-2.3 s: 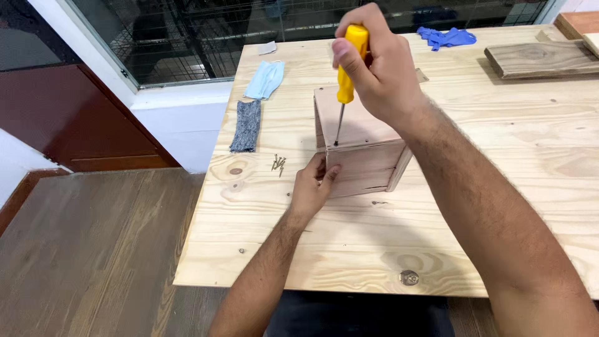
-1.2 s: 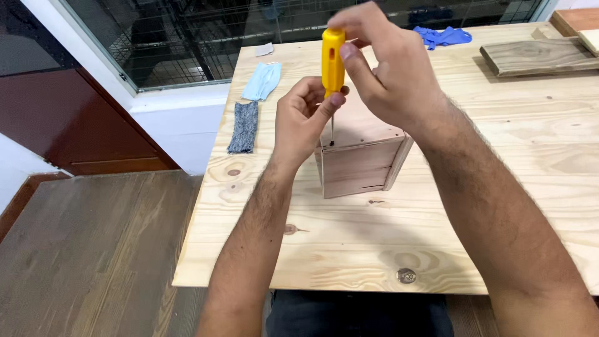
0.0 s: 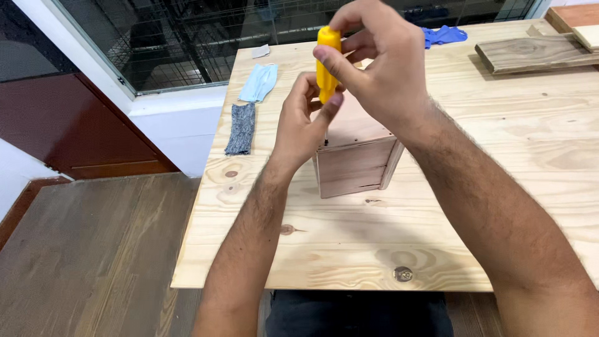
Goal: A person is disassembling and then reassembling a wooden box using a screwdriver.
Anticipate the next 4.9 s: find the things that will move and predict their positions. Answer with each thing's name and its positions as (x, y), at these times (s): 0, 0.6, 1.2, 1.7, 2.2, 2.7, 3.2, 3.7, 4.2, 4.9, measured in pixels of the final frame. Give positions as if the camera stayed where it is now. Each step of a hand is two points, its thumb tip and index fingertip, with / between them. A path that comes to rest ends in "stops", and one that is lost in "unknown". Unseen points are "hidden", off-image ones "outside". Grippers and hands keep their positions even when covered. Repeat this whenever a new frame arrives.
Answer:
yellow-handled screwdriver: (328, 84) (329, 82) (335, 86) (333, 83) (330, 81) (340, 83) (428, 81) (413, 143) (413, 148) (416, 149)
left hand: (340, 94)/(333, 85) (329, 89)/(342, 82) (348, 97)/(325, 100) (348, 95)/(322, 92) (337, 85)/(332, 82) (336, 127)/(335, 115) (340, 137)/(321, 142) (327, 137)/(325, 135) (282, 148)/(276, 148) (304, 105)/(310, 94)
right hand: (318, 47)/(333, 32) (346, 33)/(328, 24) (313, 51)/(322, 23) (320, 56)/(322, 5) (335, 54)/(318, 5) (336, 60)/(336, 1) (416, 76)/(411, 51) (385, 141)/(394, 121) (388, 142)/(398, 124) (391, 159)/(402, 135)

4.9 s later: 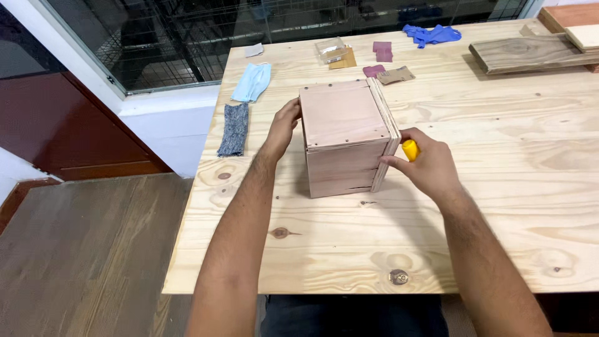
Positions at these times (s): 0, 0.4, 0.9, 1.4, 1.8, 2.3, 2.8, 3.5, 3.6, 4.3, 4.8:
yellow-handled screwdriver: (411, 152) (426, 168) (432, 138) (431, 88) (356, 92) (336, 89) (320, 87) (316, 86) (320, 86) (321, 86) (320, 92)
wooden box: (347, 141) (354, 154) (355, 148) (344, 145) stops
square plywood panel: (343, 113) (353, 127) (357, 122) (344, 118) (349, 116) (345, 119) stops
small dark screw: (361, 81) (307, 105) (304, 124) (323, 148) (323, 148) (321, 143) stops
small dark screw: (330, 85) (307, 129) (325, 141) (355, 139) stops
small dark screw: (306, 89) (307, 150) (345, 158) (385, 137) stops
left hand: (297, 107)/(304, 96) (323, 171)/(300, 157) (306, 131)/(296, 106) (329, 158)/(310, 139) (332, 152)/(317, 133) (325, 152)/(315, 133) (303, 109)/(315, 100) (315, 88)/(329, 73) (315, 89)/(332, 79) (320, 91)/(325, 75) (334, 101)/(330, 87)
right hand: (385, 162)/(397, 138) (407, 128)/(402, 128) (410, 140)/(411, 134) (422, 62)/(434, 49) (355, 50)/(364, 40) (328, 48)/(337, 39) (305, 67)/(296, 23) (315, 48)/(296, 30) (333, 44)/(303, 23) (321, 54)/(316, 36) (294, 64)/(318, 48)

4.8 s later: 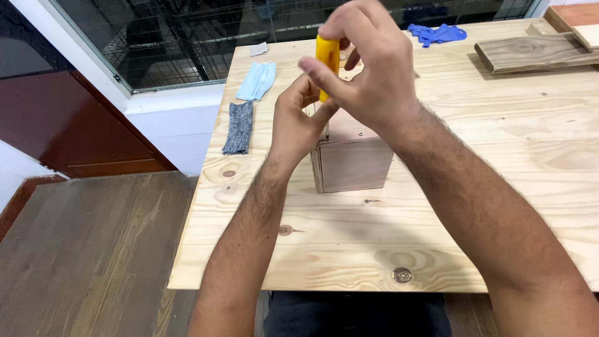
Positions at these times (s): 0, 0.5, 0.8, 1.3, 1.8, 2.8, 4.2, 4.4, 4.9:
yellow-handled screwdriver: (327, 86) (329, 82) (329, 78) (336, 78) (395, 63) (392, 72) (379, 73) (380, 70) (371, 71)
left hand: (340, 96)/(336, 82) (344, 93)/(319, 94) (330, 89)/(330, 83) (342, 98)/(335, 81) (329, 139)/(331, 137) (339, 130)/(326, 135) (303, 114)/(297, 120) (280, 157)/(271, 159) (286, 146)/(280, 143)
right hand: (301, 57)/(326, 41) (310, 54)/(319, 24) (307, 69)/(310, 24) (310, 76)/(331, 26) (390, 27)/(416, 0) (381, 47)/outside (364, 25)/(375, 25) (367, 30)/(377, 1) (368, 43)/(373, 9)

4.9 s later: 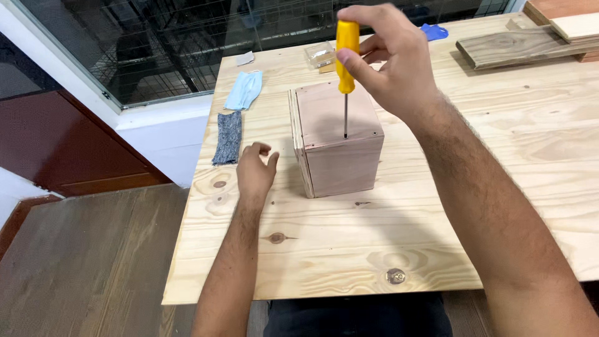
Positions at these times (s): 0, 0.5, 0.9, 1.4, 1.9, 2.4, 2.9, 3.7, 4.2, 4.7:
left hand: (275, 153)/(269, 150) (348, 90)/(348, 85) (359, 91)/(359, 89) (351, 87)/(351, 70) (357, 89)/(348, 84) (364, 90)/(342, 92) (358, 88)/(353, 76) (360, 91)/(354, 82) (347, 86)/(355, 71) (343, 137)/(348, 123)
right hand: (341, 50)/(343, 17) (329, 60)/(336, 24) (352, 51)/(325, 32) (338, 50)/(340, 17) (333, 51)/(346, 24) (335, 50)/(359, 25) (346, 49)/(355, 23) (344, 57)/(348, 17) (359, 49)/(349, 11) (364, 54)/(362, 8)

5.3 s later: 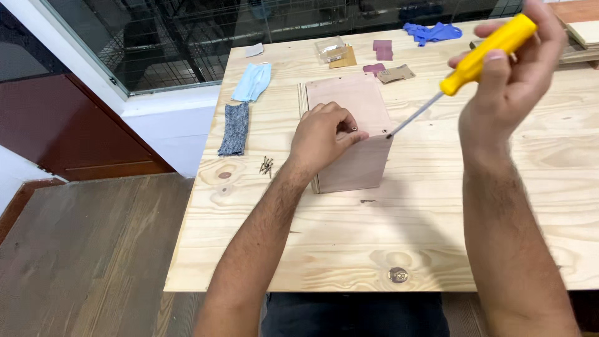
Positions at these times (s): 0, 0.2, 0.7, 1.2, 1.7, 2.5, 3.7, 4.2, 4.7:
yellow-handled screwdriver: (461, 79) (475, 103) (402, 174) (399, 172) (419, 79) (390, 83) (397, 79) stops
wooden box: (347, 139) (347, 139) (347, 139) (335, 139) (337, 141) (340, 143) stops
small dark screw: (385, 131) (385, 131) (385, 131) (385, 131) (385, 131) (376, 142) (390, 141) stops
left hand: (366, 136)/(352, 132) (353, 131)/(359, 132) (288, 125)/(280, 126) (271, 167)/(264, 165) (345, 153)/(339, 128) (358, 150)/(345, 133) (393, 86)/(406, 72) (396, 87)/(403, 74) (404, 99)/(380, 99)
right hand: (500, 47)/(528, 7) (511, 83)/(520, 62) (396, 141)/(382, 138) (385, 144)/(383, 139) (466, 19)/(442, 22) (379, 50)/(393, 25) (403, 38)/(406, 22) (422, 47)/(403, 20) (374, 55)/(413, 27)

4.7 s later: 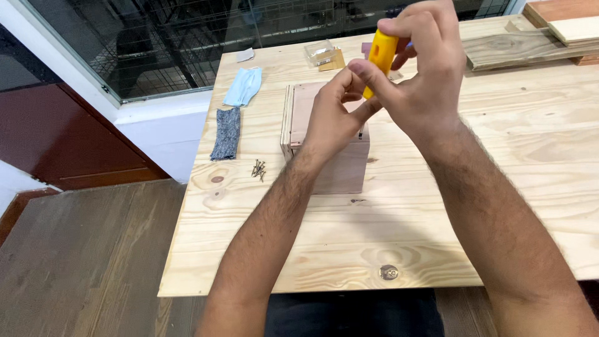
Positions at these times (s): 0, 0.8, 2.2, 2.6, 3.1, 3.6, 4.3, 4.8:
yellow-handled screwdriver: (373, 81) (366, 79) (372, 78) (367, 81) (406, 64) (398, 141) (457, 136) (428, 124)
square plywood panel: (328, 110) (328, 110) (328, 110) (328, 110) (328, 110) (333, 110) (414, 109) (396, 129)
left hand: (384, 97)/(361, 98) (380, 93)/(362, 87) (369, 87)/(385, 78) (367, 93)/(375, 74) (361, 136)/(367, 136) (317, 95)/(313, 107) (260, 154)/(260, 155) (259, 163)/(255, 160)
right hand: (350, 55)/(384, 28) (358, 50)/(374, 21) (394, 52)/(379, 25) (388, 59)/(369, 25) (419, 28)/(441, 1) (367, 109)/(365, 116) (441, 103)/(450, 110) (418, 129)/(432, 129)

